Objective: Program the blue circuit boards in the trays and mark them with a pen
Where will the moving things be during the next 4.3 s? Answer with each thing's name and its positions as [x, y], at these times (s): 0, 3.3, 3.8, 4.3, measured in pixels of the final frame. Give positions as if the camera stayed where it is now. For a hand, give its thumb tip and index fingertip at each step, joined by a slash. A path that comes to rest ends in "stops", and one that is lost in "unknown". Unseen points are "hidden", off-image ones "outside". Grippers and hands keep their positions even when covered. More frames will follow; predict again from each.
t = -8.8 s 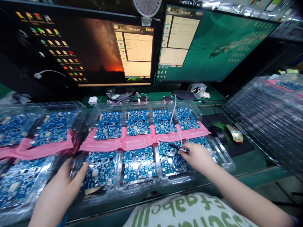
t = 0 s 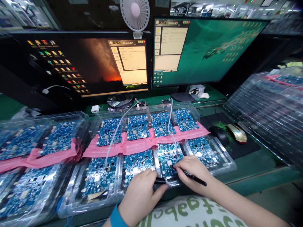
black marker pen: [192, 177] [166, 147] [166, 152] hidden
black pen cap: [160, 181] [153, 156] [150, 160] hidden
left hand: [164, 185]/[158, 184] [152, 160]/[154, 157] [153, 164]/[151, 162] [166, 168]/[164, 169]

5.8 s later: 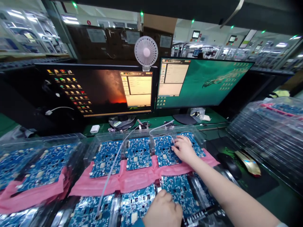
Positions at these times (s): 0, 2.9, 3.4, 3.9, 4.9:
black marker pen: [201, 216] hidden hidden outside [164, 223]

